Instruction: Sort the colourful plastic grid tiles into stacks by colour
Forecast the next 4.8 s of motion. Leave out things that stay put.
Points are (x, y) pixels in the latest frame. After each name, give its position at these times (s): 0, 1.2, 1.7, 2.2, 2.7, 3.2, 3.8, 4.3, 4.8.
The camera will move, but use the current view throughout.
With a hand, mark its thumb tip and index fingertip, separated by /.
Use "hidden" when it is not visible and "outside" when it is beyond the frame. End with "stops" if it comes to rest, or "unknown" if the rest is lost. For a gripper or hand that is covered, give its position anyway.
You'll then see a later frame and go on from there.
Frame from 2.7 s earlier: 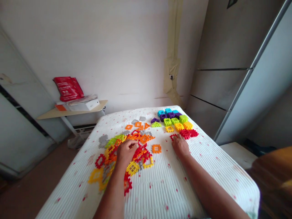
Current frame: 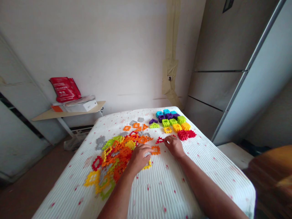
solid yellow square tile: (130, 145) (130, 145) (130, 145) (130, 145) (130, 145) (130, 145) (131, 144) (131, 142) (144, 146)
left hand: (149, 155)/(154, 152) (152, 158)/(152, 155) (152, 159)/(151, 159) (123, 141)/(125, 138) (132, 148)/(131, 144) (129, 149)/(131, 151) (129, 144)/(130, 146) (126, 140)/(126, 138) (141, 145)/(137, 137)
right hand: (166, 141)/(165, 143) (165, 143)/(164, 145) (165, 144)/(164, 146) (164, 141)/(162, 143) (162, 144)/(160, 146) (161, 145)/(160, 147) (162, 145)/(160, 147) (162, 145)/(160, 148) (154, 150)/(153, 145)

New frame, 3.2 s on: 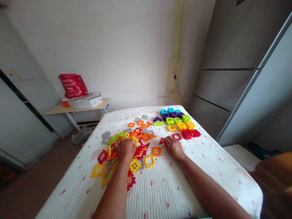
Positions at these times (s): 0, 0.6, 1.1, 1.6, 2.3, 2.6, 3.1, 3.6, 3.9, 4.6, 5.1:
solid yellow square tile: (135, 140) (136, 140) (136, 138) (148, 143) (153, 145) (154, 143) (191, 122) stops
left hand: (133, 145)/(135, 147) (133, 140)/(134, 142) (131, 136)/(131, 134) (145, 142)/(141, 134) (151, 146)/(148, 137) (152, 144)/(150, 138) (148, 141)/(144, 135) (148, 141)/(145, 135) (148, 141)/(145, 136) (129, 138)/(132, 136) (127, 137)/(128, 136)
right hand: (165, 142)/(163, 145) (165, 143)/(164, 145) (166, 143)/(164, 145) (158, 147)/(157, 142) (153, 152)/(154, 142) (154, 149)/(155, 139) (192, 125)/(193, 120) (192, 125)/(193, 122) (192, 125)/(192, 123) (177, 131)/(177, 132) (166, 146)/(165, 149)

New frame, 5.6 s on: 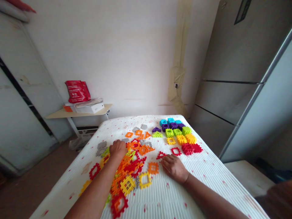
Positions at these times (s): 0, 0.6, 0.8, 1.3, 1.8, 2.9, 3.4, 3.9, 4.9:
yellow window tile: hidden (128, 148) (130, 151) (138, 154) (145, 158) (153, 158) (171, 139) stops
left hand: (125, 149)/(124, 147) (124, 150)/(125, 151) (125, 151)/(125, 151) (135, 156)/(132, 155) (141, 158)/(140, 162) (145, 162)/(143, 165) (143, 161)/(143, 161) (142, 161)/(142, 162) (107, 164)/(102, 162)
right hand: (163, 164)/(165, 167) (163, 164)/(163, 167) (163, 164)/(163, 167) (156, 159)/(154, 159) (151, 160)/(149, 163) (153, 164)/(148, 153) (175, 143)/(170, 136) (175, 142)/(170, 139) (160, 164)/(160, 165)

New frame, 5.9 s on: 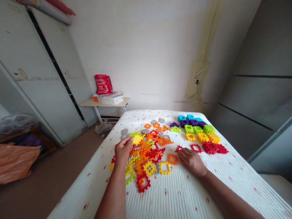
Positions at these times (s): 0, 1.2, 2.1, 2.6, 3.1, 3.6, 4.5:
solid yellow square tile: (137, 139) (173, 151) (213, 134) (212, 134) (211, 134) (212, 134) (215, 136)
left hand: (132, 139)/(133, 137) (167, 157)/(167, 154) (165, 155)/(164, 154) (165, 155)/(164, 154) (165, 154)/(164, 154) (165, 154)/(164, 154) (127, 145)/(126, 141)
right hand: (179, 155)/(179, 158) (174, 157)/(173, 144) (220, 138)/(212, 131) (212, 137)/(215, 132) (211, 137)/(216, 133) (211, 136)/(217, 134) (187, 151)/(185, 150)

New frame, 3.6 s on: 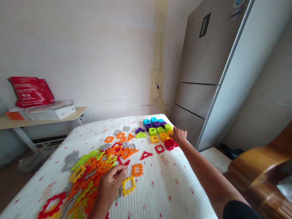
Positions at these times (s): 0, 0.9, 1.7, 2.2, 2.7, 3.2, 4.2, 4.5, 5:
yellow arch window tile: (78, 173) hidden (77, 170) (111, 155) (130, 162) (146, 142) (154, 138) stops
left hand: (125, 171)/(126, 169) (72, 178)/(71, 173) (71, 172)/(73, 168) (107, 161)/(103, 154) (126, 161)/(123, 162) (124, 160)/(121, 159) (122, 162)/(121, 161) (120, 163)/(119, 161) (51, 179)/(50, 177)
right hand: (170, 134)/(174, 131) (150, 157)/(148, 157) (146, 164)/(145, 166) (145, 161)/(143, 162) (130, 166)/(132, 158) (145, 147)/(148, 143) (152, 141)/(156, 139) (152, 141)/(156, 139) (136, 155)/(137, 158)

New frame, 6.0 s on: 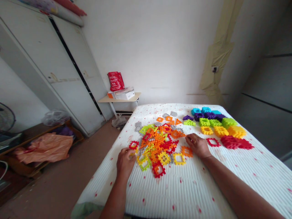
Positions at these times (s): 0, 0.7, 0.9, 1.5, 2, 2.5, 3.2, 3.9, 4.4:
yellow window tile: hidden hidden hidden hidden hidden hidden (150, 142) (171, 138) (171, 138)
left hand: (133, 156)/(136, 153) (145, 154)/(147, 146) (145, 151)/(146, 143) (149, 140)/(152, 132) (148, 150)/(148, 148) (148, 149)/(147, 148) (149, 145)/(149, 145) (169, 137)/(165, 134) (171, 140)/(166, 135)
right hand: (187, 138)/(186, 140) (187, 138)/(186, 140) (187, 138)/(186, 141) (188, 138)/(187, 141) (187, 138)/(187, 141) (188, 139)/(187, 141) (188, 138)/(187, 141) (176, 147)/(177, 136) (174, 149)/(174, 139)

